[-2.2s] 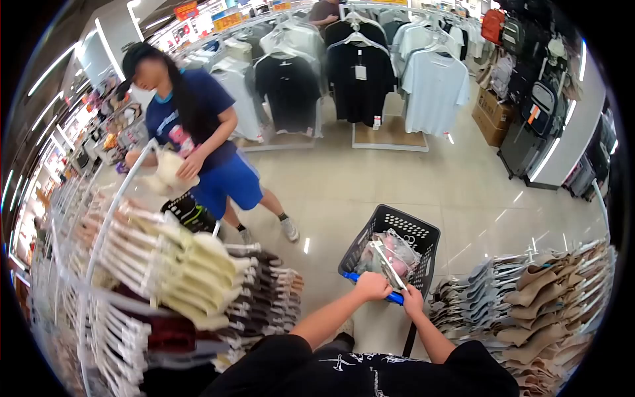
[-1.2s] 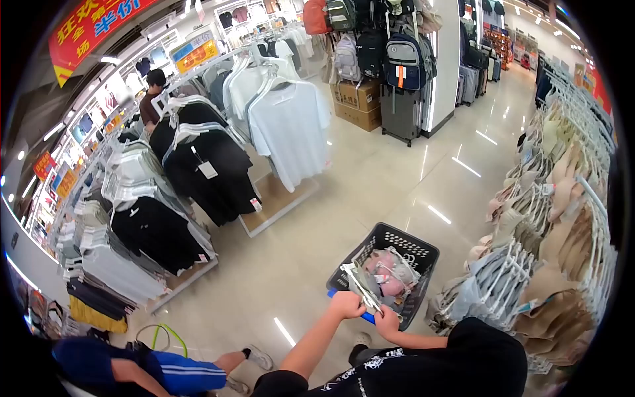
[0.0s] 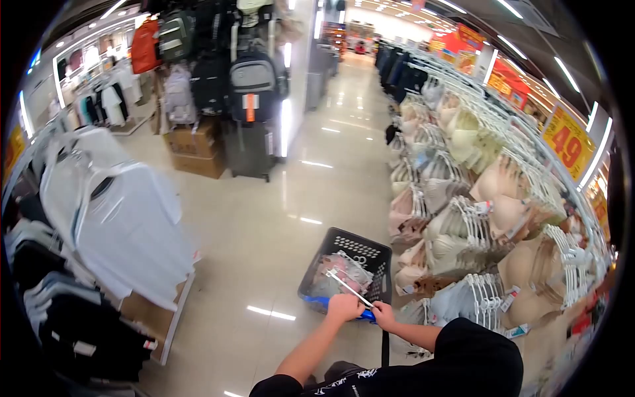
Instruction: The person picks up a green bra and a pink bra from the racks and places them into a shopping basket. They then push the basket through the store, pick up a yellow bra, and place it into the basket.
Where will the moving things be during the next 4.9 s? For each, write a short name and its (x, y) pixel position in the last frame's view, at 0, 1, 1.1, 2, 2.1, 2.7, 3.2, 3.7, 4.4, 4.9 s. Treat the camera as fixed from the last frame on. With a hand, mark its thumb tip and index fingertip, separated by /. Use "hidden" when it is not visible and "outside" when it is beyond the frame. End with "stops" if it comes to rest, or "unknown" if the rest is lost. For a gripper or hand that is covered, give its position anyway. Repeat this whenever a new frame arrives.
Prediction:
black shopping basket with blue handle: (347, 272) (381, 199) (381, 198) (377, 183) stops
light green bra on white hanger: (347, 290) (384, 186) (390, 181) (403, 127) (407, 131) (405, 127) (399, 131) (402, 132) (388, 131) (386, 135)
left hand: (362, 305)/(353, 306) (378, 216)/(375, 218) (375, 207)/(376, 202) (377, 140)/(373, 143) (383, 141)/(377, 145) (378, 140)/(373, 142) (384, 136)/(378, 141) (383, 136)/(379, 141) (374, 132)/(373, 135) (373, 137)/(374, 139)
right hand: (373, 309)/(371, 308) (389, 227)/(390, 230) (390, 225)/(391, 228) (391, 200)/(409, 199) (397, 200)/(413, 210) (409, 185)/(420, 194) (409, 187)/(420, 195) (407, 185)/(416, 193) (398, 193)/(393, 195) (400, 192)/(401, 195)

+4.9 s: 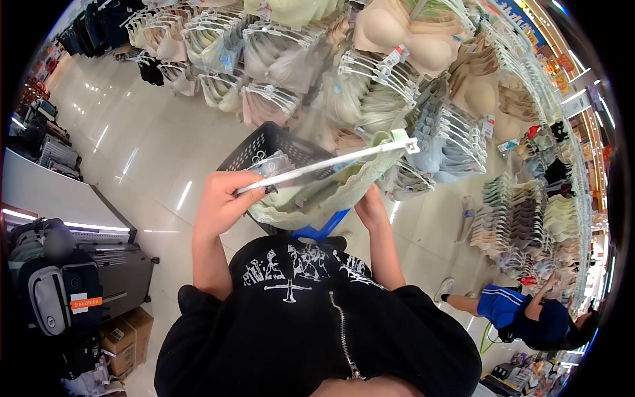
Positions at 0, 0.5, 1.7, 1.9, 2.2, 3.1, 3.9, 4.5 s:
black shopping basket with blue handle: (278, 175) (278, 175) (278, 175) (278, 175) (278, 175) (281, 167) (250, 145) (215, 133)
light green bra on white hanger: (327, 191) (325, 181) (287, 153) (285, 172) (286, 191) (169, 140) stops
left hand: (263, 191)/(265, 186) (256, 182)/(256, 180) (260, 174)/(257, 171) (270, 185)/(269, 185) (263, 188)/(259, 180) (273, 234)/(273, 232) (280, 156)/(277, 162) (229, 137)/(226, 144)
right hand: (362, 178)/(353, 171) (363, 185)/(358, 167) (327, 202)/(329, 203) (326, 204)/(331, 207) (327, 204)/(331, 207) (329, 229)/(331, 212) (282, 180)/(288, 178) (235, 159)/(235, 156)

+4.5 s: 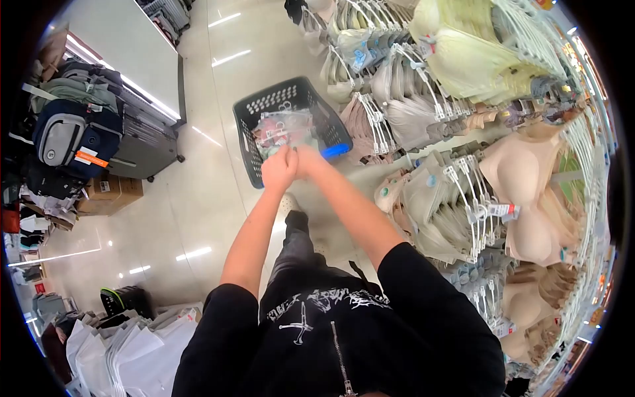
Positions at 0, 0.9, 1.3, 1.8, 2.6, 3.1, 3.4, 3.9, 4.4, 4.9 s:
black shopping basket with blue handle: (290, 129) (249, 63) (242, 45) (233, 13) outside outside outside outside outside outside
left hand: (294, 151)/(288, 152) (246, 49)/(244, 54) (232, 23)/(231, 27) (223, 4)/(222, 8) outside outside outside outside outside outside
right hand: (288, 167)/(291, 163) (244, 69)/(246, 65) (229, 39)/(233, 37) (220, 17)/(224, 18) (215, 0)/(219, 0) outside outside outside outside outside

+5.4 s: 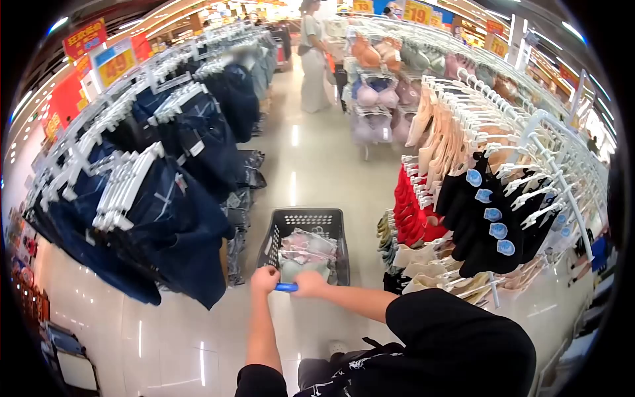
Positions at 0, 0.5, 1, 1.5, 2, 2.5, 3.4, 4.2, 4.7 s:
black shopping basket with blue handle: (307, 250) (302, 174) (313, 128) (354, 114) (381, 105) (400, 99) (406, 100) (415, 84) (415, 84)
pale pink bra on white hanger: (377, 95) (377, 95) (377, 95) (377, 95) (377, 95) (377, 95) (385, 93) (406, 91) (406, 92)
left hand: (278, 274)/(277, 274) (287, 199)/(285, 202) (307, 156)/(305, 159) (336, 137)/(334, 139) (365, 127)/(364, 129) (386, 125)/(386, 127) (377, 84)/(380, 85) (388, 69)/(392, 68) (388, 70)/(393, 70)
right hand: (294, 295)/(298, 287) (295, 220)/(300, 216) (307, 171)/(314, 173) (334, 147)/(339, 150) (363, 133)/(365, 136) (383, 128)/(387, 131) (394, 129)/(397, 132) (416, 108)/(416, 112) (411, 107)/(416, 111)

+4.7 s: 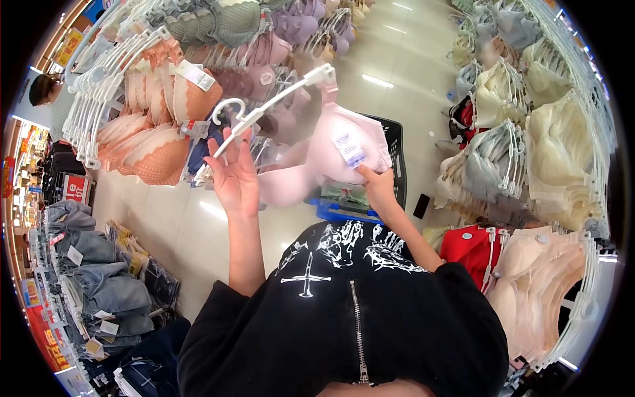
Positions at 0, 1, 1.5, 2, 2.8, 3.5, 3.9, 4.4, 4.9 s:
pale pink bra on white hanger: (317, 159) (327, 159) (339, 164) (326, 163) (365, 185) (366, 181) (367, 177) (352, 181) (337, 174)
left hand: (203, 162)/(209, 141) (234, 158)/(244, 139) (235, 165)/(247, 147) (221, 158)/(233, 140) (335, 241)/(352, 238) (320, 191)/(336, 183) (325, 186)/(338, 178) (279, 168)/(291, 153) (254, 162)/(267, 147)
right hand: (356, 168)/(362, 149) (359, 179)/(366, 152) (375, 165)/(386, 155) (360, 186)/(368, 158) (392, 182)/(389, 161) (375, 176)/(390, 144) (405, 175)/(392, 146) (407, 189)/(380, 164) (399, 164)/(377, 151)

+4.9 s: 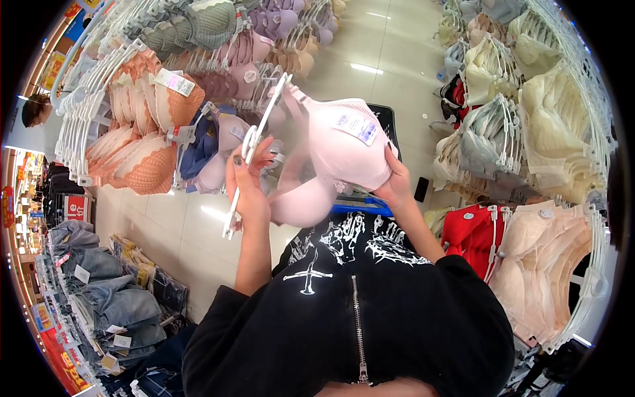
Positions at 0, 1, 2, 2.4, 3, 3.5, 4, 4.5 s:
black shopping basket with blue handle: (359, 157) (373, 146) (387, 137) (373, 144) (355, 129) (378, 63) (402, 25) (404, 8)
pale pink bra on white hanger: (325, 164) (321, 156) (361, 129) stops
left hand: (236, 160)/(249, 144) (252, 139)/(275, 130) (358, 179)/(359, 182) (356, 203)/(347, 207) (358, 175)/(348, 173) (358, 108)/(362, 95) (366, 58)/(370, 49) (377, 32)/(378, 32)
right hand: (388, 147)/(365, 137) (361, 218)/(354, 204) (361, 217)/(361, 203) (357, 221)/(361, 209) (356, 191)/(364, 180) (361, 131)/(368, 126) (367, 81)/(375, 81) (357, 39)/(360, 40)

